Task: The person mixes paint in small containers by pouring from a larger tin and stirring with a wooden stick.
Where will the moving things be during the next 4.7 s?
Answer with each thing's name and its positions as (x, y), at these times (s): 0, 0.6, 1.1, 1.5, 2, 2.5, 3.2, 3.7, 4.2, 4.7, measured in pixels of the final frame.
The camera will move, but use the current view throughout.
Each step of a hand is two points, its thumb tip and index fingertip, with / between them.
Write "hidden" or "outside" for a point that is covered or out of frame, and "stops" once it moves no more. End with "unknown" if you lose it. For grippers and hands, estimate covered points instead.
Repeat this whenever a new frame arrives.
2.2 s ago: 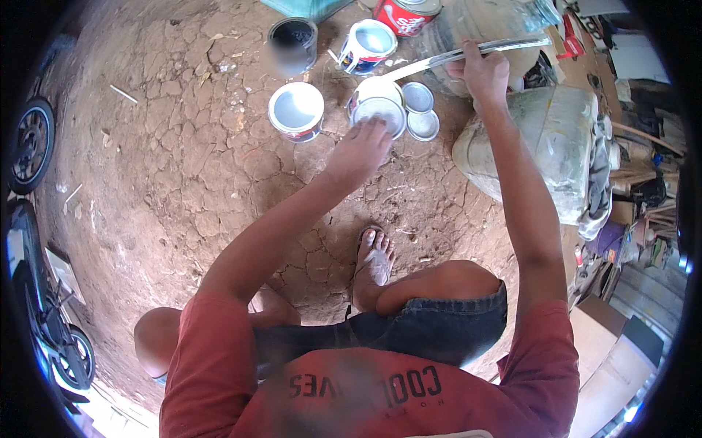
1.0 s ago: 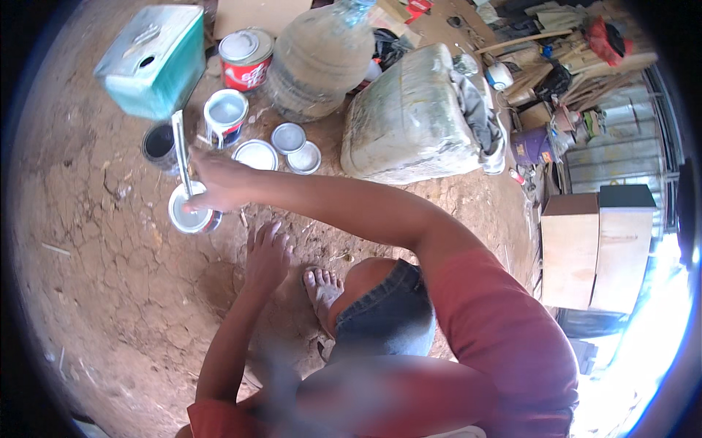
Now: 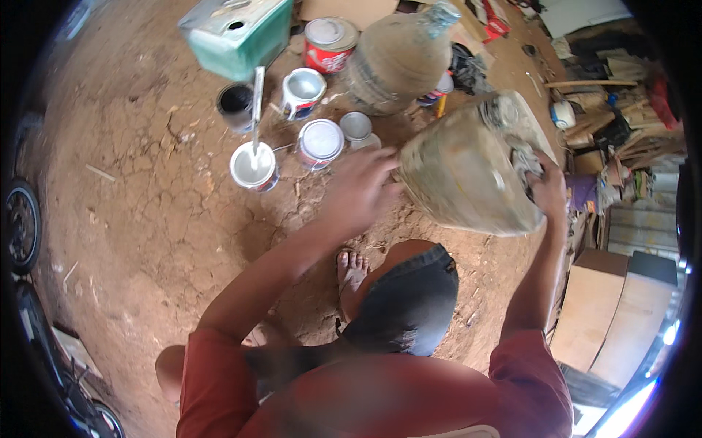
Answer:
large dirty plastic jerrycan: (474, 166) (456, 187) (415, 159) (413, 152) (384, 165) (390, 169) (389, 166) (347, 183) (386, 167) (388, 164)
gray rag: (524, 162) (514, 178) (527, 139) (468, 134) (406, 138) (342, 104) (319, 84) (314, 85) (308, 90) (312, 85)
left hand: (396, 189)/(398, 163) (467, 172)/(459, 138) (479, 93)/(432, 95) (447, 97)/(398, 89) (367, 103)/(337, 100) (298, 84)/(304, 86) (292, 86)/(302, 81) (282, 86)/(298, 82) (275, 86)/(293, 82) (289, 95)/(288, 78)
right hand: (530, 173)/(532, 149) (513, 189)/(503, 156) (455, 142)/(459, 95) (522, 154)/(523, 134) (468, 186)/(456, 174) (509, 187)/(492, 174) (529, 181)/(513, 175) unknown

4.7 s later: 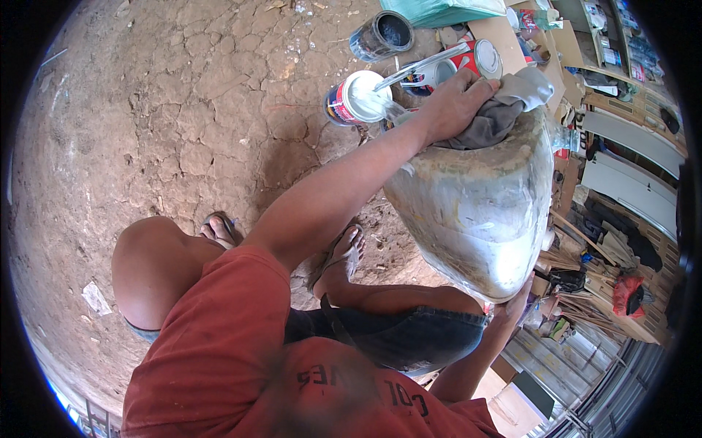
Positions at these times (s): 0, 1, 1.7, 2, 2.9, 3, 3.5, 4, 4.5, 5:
open can of white paint: (360, 99) (360, 99) (360, 99) (360, 99) (360, 99) (360, 99) (356, 100) (381, 383) hidden hidden
large dirty plastic jerrycan: (474, 200) (481, 219) (530, 258) (515, 251) (508, 244) (508, 244) (508, 244) hidden hidden hidden
gray rag: (499, 112) (543, 235) (538, 276) (533, 268) (533, 268) (533, 268) (533, 268) hidden hidden hidden
left hand: (481, 99)/(487, 86) (560, 226)/(539, 186) (551, 265)/(565, 230) (526, 238)/(539, 209) (540, 258)/(561, 225) (531, 245)/(546, 210) (456, 180)/(448, 154) outside/(312, 346) unknown
right hand: (532, 274)/(521, 260) (464, 203)/(459, 194) (430, 210)/(430, 200) (417, 214)/(416, 205) (394, 152)/(403, 129) (371, 135)/(395, 96) (341, 118)/(372, 69) (363, 423)/(458, 254) unknown

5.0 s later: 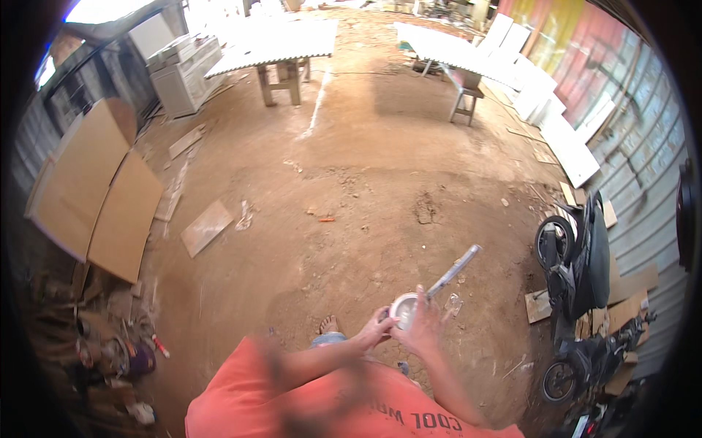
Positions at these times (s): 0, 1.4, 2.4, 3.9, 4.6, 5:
long paint-coated stirring stick: (445, 278) (404, 128) (369, 80) (383, 38) (384, 24) (384, 19)
open can of white paint: (408, 313) (372, 181) (360, 123) (374, 62) (378, 44) (377, 37)
left hand: (400, 319)/(394, 310) (365, 180)/(370, 188) (350, 122)/(350, 132) (369, 59)/(368, 68) (373, 41)/(373, 49) (374, 34)/(374, 41)
right hand: (392, 329)/(425, 289) (387, 151)/(390, 153) (360, 96)/(366, 99) (377, 48)/(379, 49) (380, 32)/(382, 34) (380, 27)/(381, 28)

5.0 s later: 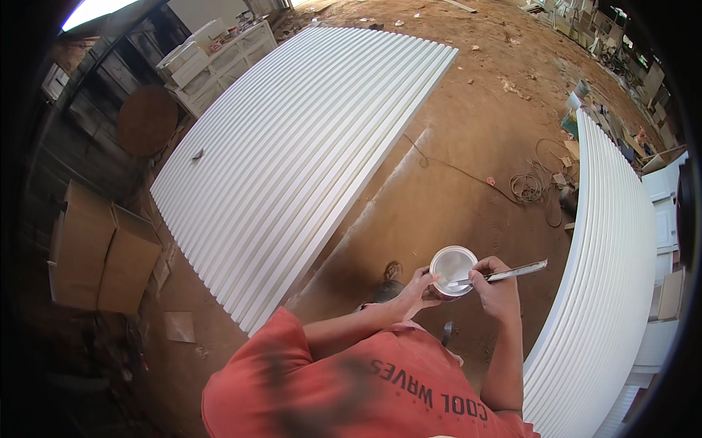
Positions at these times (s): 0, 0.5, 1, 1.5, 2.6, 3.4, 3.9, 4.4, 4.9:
long paint-coated stirring stick: (499, 276) (522, 146) (520, 92) (529, 63) (464, 7) outside outside outside (276, 7)
open can of white paint: (453, 272) (486, 170) (490, 116) (508, 84) (460, 25) (396, 8) (354, 7) (319, 11) (290, 18)
left hand: (438, 274)/(437, 271) (472, 165)/(469, 170) (482, 111)/(486, 119) (501, 79)/(499, 87) (458, 23)/(456, 31) (395, 7)/(394, 13) (355, 5)/(356, 10) (319, 8)/(319, 14) (289, 15)/(291, 21)
right hand: (475, 269)/(477, 270) (500, 144)/(502, 147) (507, 86)/(506, 92) (517, 59)/(517, 63) (459, 9)/(459, 10) outside outside outside (284, 6)/(281, 8)

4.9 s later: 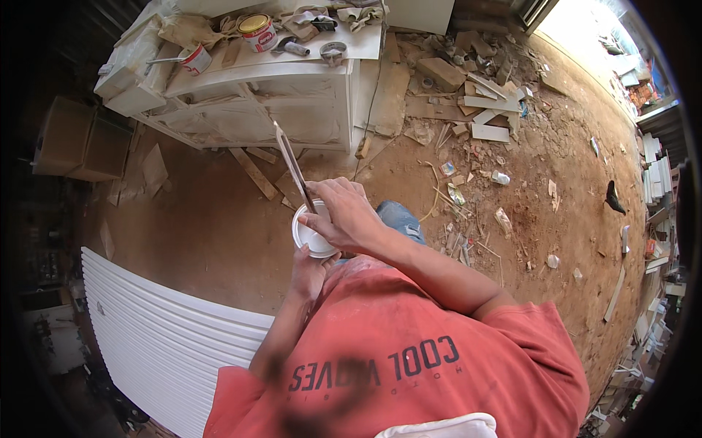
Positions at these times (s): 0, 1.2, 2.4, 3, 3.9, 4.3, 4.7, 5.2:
long paint-coated stirring stick: (296, 173) (255, 40) (305, 11) (314, 10) (324, 6) (325, 7) (327, 2) outside
open can of white paint: (317, 229) (284, 63) (304, 38) (309, 37) (310, 40) (313, 40) (316, 33) (313, 33)
left hand: (306, 241)/(320, 227) (269, 76)/(281, 80) (293, 53)/(298, 59) (297, 49)/(304, 55) (291, 53)/(301, 59) (295, 50)/(303, 53) (302, 41)/(309, 44) (290, 59)/(292, 62)
right hand: (306, 218)/(311, 189) (327, 57)/(323, 43) (320, 30)/(319, 28) (330, 33)/(326, 29) (329, 27)/(329, 27) (327, 27)/(329, 35) (328, 15)/(331, 25) (313, 11)/(321, 13)

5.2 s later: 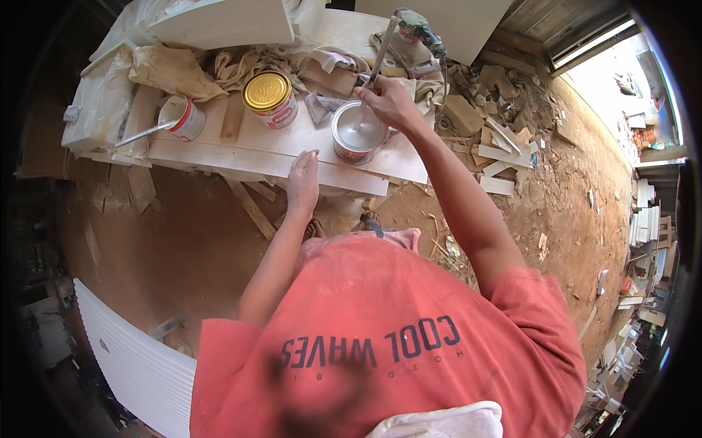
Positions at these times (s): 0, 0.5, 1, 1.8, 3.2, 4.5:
long paint-coated stirring stick: (377, 68) (362, 98) (351, 92) (379, 99) (378, 90) (389, 76)
left hand: (316, 157)/(315, 149) (310, 172)/(287, 143) (307, 179)/(283, 138) (319, 173)/(297, 144) (326, 183)/(293, 138) unknown
right hand: (358, 93)/(365, 89) (345, 115)/(364, 119) (343, 108)/(356, 114) (357, 108)/(373, 119) (345, 100)/(359, 107) (363, 91)/(380, 101)

